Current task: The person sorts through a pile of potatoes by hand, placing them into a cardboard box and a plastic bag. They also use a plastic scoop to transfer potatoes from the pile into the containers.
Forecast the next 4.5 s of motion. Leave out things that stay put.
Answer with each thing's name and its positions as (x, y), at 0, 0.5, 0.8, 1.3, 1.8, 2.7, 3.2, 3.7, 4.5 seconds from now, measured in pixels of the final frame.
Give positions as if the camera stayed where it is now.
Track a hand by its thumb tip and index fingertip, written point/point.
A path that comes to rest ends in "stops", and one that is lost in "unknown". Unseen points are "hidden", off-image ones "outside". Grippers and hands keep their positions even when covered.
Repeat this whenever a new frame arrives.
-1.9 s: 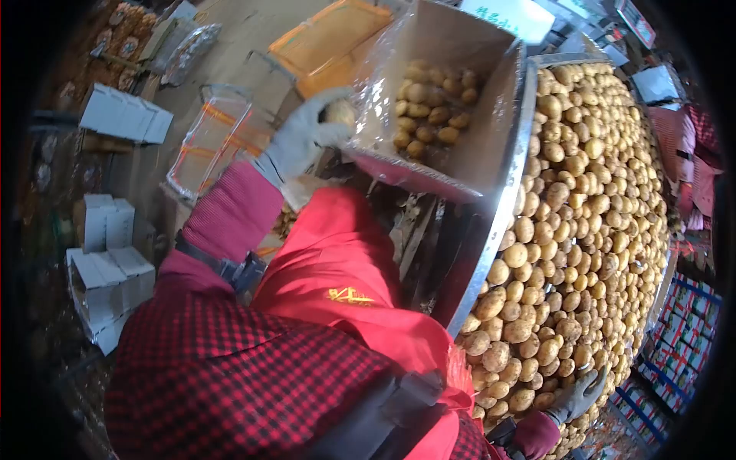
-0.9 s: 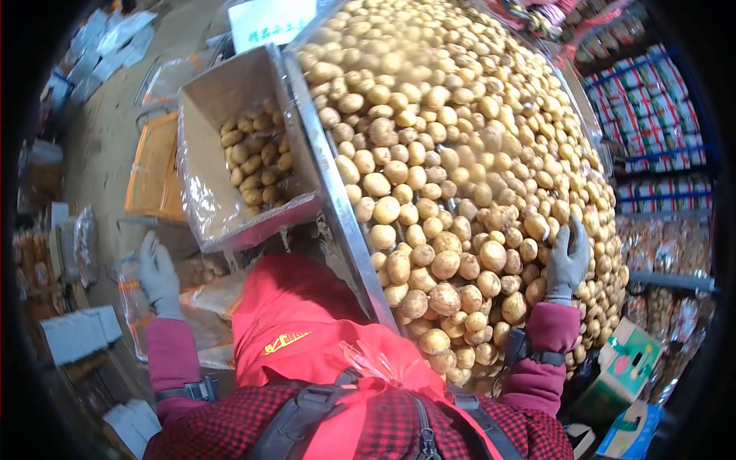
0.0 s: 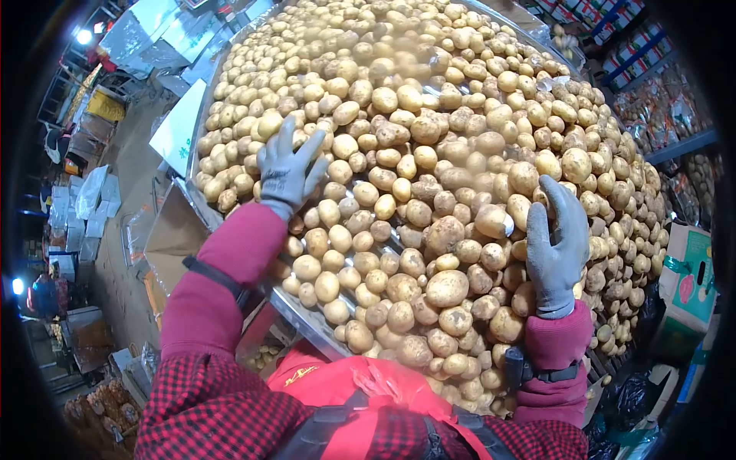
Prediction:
brown blemished potato: hidden hidden hidden hidden hidden hidden hidden (348, 126) (223, 215)
left hand: (321, 159)/(323, 133) (457, 116)/(456, 98) (436, 141)/(441, 119) (360, 136)/(360, 129) (408, 164)/(432, 144) (350, 71)/(345, 61) (388, 76)/(395, 69) (361, 138)/(366, 111) (240, 225)/(220, 193)

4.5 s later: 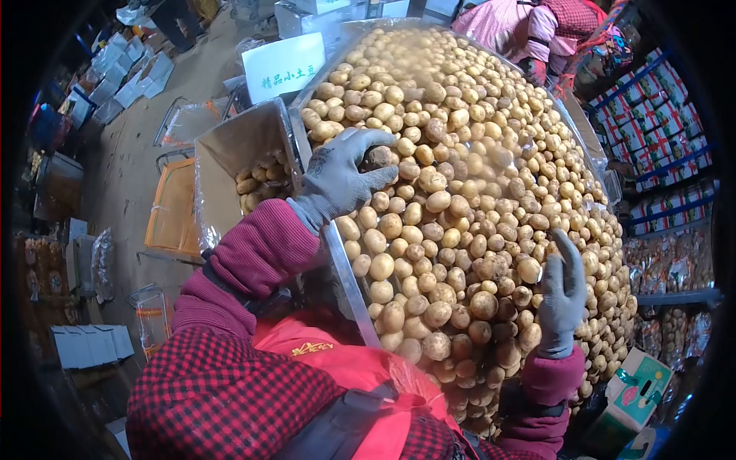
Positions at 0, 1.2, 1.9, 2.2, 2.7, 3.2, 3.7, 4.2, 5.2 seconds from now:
brown blemished potato: (381, 158) (252, 216) hidden hidden hidden hidden hidden hidden hidden
left hand: (393, 174)/(389, 140) (237, 205)/(254, 200) (209, 353)/(207, 354) (254, 252)/(249, 255) (464, 205)/(483, 191) (457, 188)/(478, 187) (495, 137)/(510, 130) (478, 221)/(486, 209) (478, 219)/(481, 208)
right hand: (555, 258)/(558, 235) (493, 241)/(481, 230) (488, 243)/(477, 233) stops

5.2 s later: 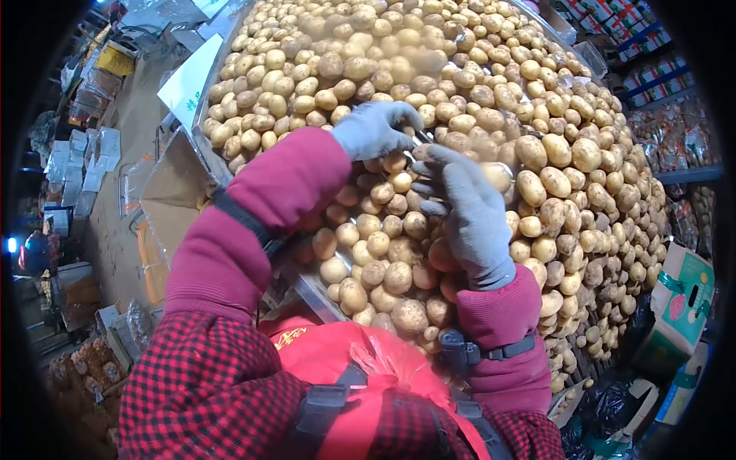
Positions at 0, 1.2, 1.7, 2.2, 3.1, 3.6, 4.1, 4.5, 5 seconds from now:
handful of small potatoes: (423, 153) (469, 189) (477, 188) (470, 191) (473, 190) (470, 192) (476, 199) (488, 199) (479, 202)
left hand: (414, 146)/(417, 131) (348, 149)/(357, 122) (306, 159)/(313, 143) (513, 89)/(511, 65) (426, 117)/(430, 110) (380, 83)/(392, 55) (480, 124)/(494, 103) (404, 69)/(414, 61) (423, 69)/(436, 61)
right hand: (453, 167)/(433, 149) (460, 207)/(502, 139) (457, 196)/(503, 143) (464, 216)/(469, 141) (473, 209)/(475, 144) (453, 209)/(465, 141) (487, 172)/(462, 141) (483, 191)/(463, 146) (459, 197)/(457, 145)

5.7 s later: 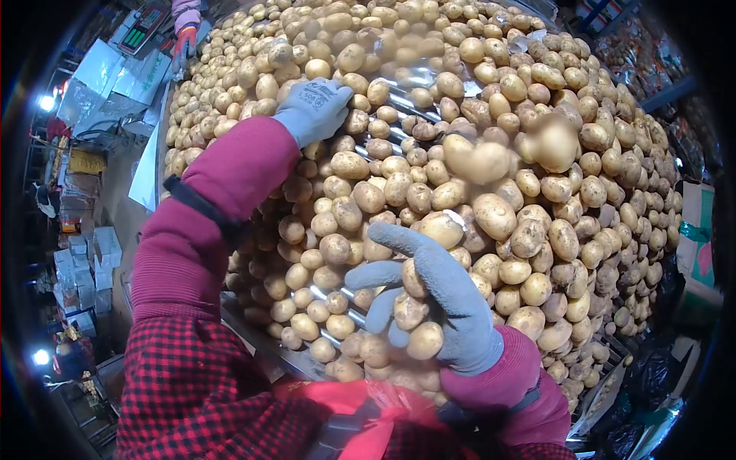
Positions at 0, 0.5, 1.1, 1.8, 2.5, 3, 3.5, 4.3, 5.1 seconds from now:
left hand: (336, 110)/(343, 97) (349, 109)/(356, 94) (407, 227)/(440, 190) (381, 124)/(392, 111) (354, 127)/(385, 122) (391, 157)/(422, 155) (316, 169)/(337, 157) (372, 152)/(394, 131) (359, 161)/(393, 153)
right hand: (383, 316)/(380, 236) (401, 293)/(375, 234) (434, 290)/(412, 217) (398, 333)/(392, 247) (387, 336)/(393, 236) (388, 332)/(388, 258) (400, 334)/(398, 243) (399, 341)/(388, 275) (401, 344)/(383, 254)

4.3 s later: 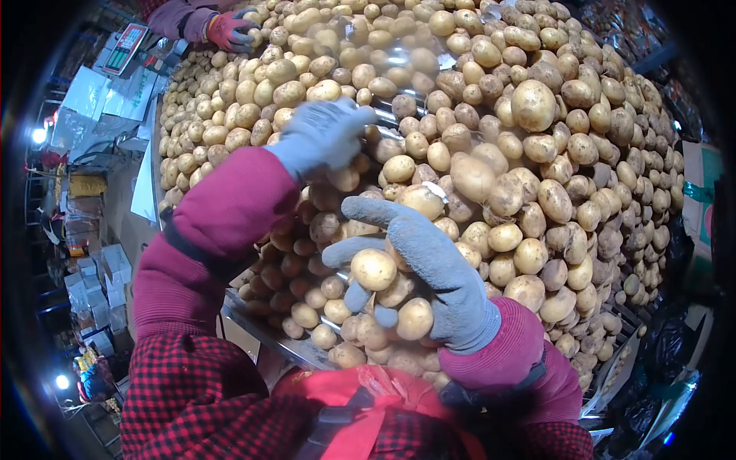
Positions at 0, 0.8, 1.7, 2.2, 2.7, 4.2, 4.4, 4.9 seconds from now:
handful of small potatoes: (392, 287) (392, 289) (381, 286) (391, 283) (319, 268) (271, 294) (291, 288) (298, 313)
left hand: (350, 134)/(370, 111) (339, 145)/(372, 133) (340, 156)/(365, 143) (319, 155)/(322, 114) (260, 300)/(233, 279) (251, 289)/(235, 248) (248, 291)/(237, 247) (326, 320)/(266, 262)
right hand: (372, 313)/(356, 246) (373, 316)/(351, 226) (354, 307)/(350, 221) (398, 242)/(364, 193) (340, 236)/(297, 198) (311, 326)/(239, 288) (319, 301)/(267, 252) (340, 298)/(269, 260)

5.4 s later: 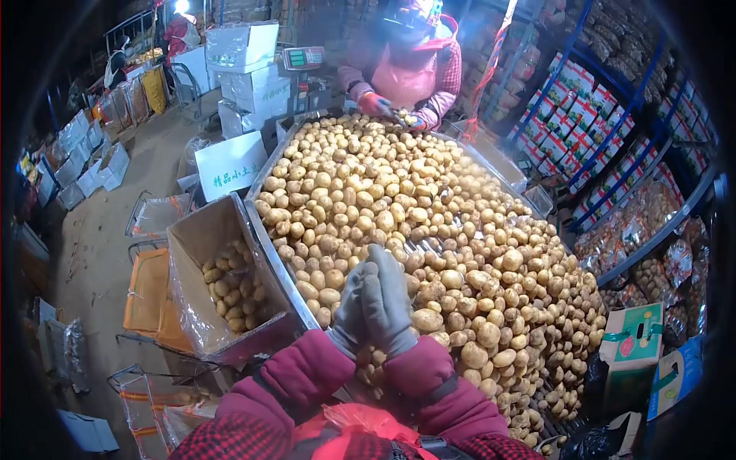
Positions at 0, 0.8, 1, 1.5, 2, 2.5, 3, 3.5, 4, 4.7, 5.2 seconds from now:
handful of small potatoes: (375, 285) (301, 313) (297, 318) (271, 338) (349, 328) (406, 328) (493, 370) (488, 366) stops
small mottled potato: hidden hidden hidden hidden hidden hidden hidden hidden (494, 408) outside outside
left hand: (377, 271)/(384, 253) (311, 306)/(313, 291) (300, 308)/(302, 294) (257, 325)/(261, 308) (346, 311)/(349, 290) (410, 312)/(417, 297) (506, 371)/(510, 361) (504, 375)/(512, 364) (503, 344)/(508, 341) (480, 369)/(510, 358) (487, 360)/(501, 356)
right hand: (366, 276)/(375, 246) (297, 318)/(301, 284) (314, 304)/(313, 276) (345, 328)/(332, 318) (465, 367)/(448, 348) (492, 371)/(479, 353) (509, 388)/(484, 371) (498, 375)/(482, 360) (512, 399)/(493, 389) outside outside/(527, 456)

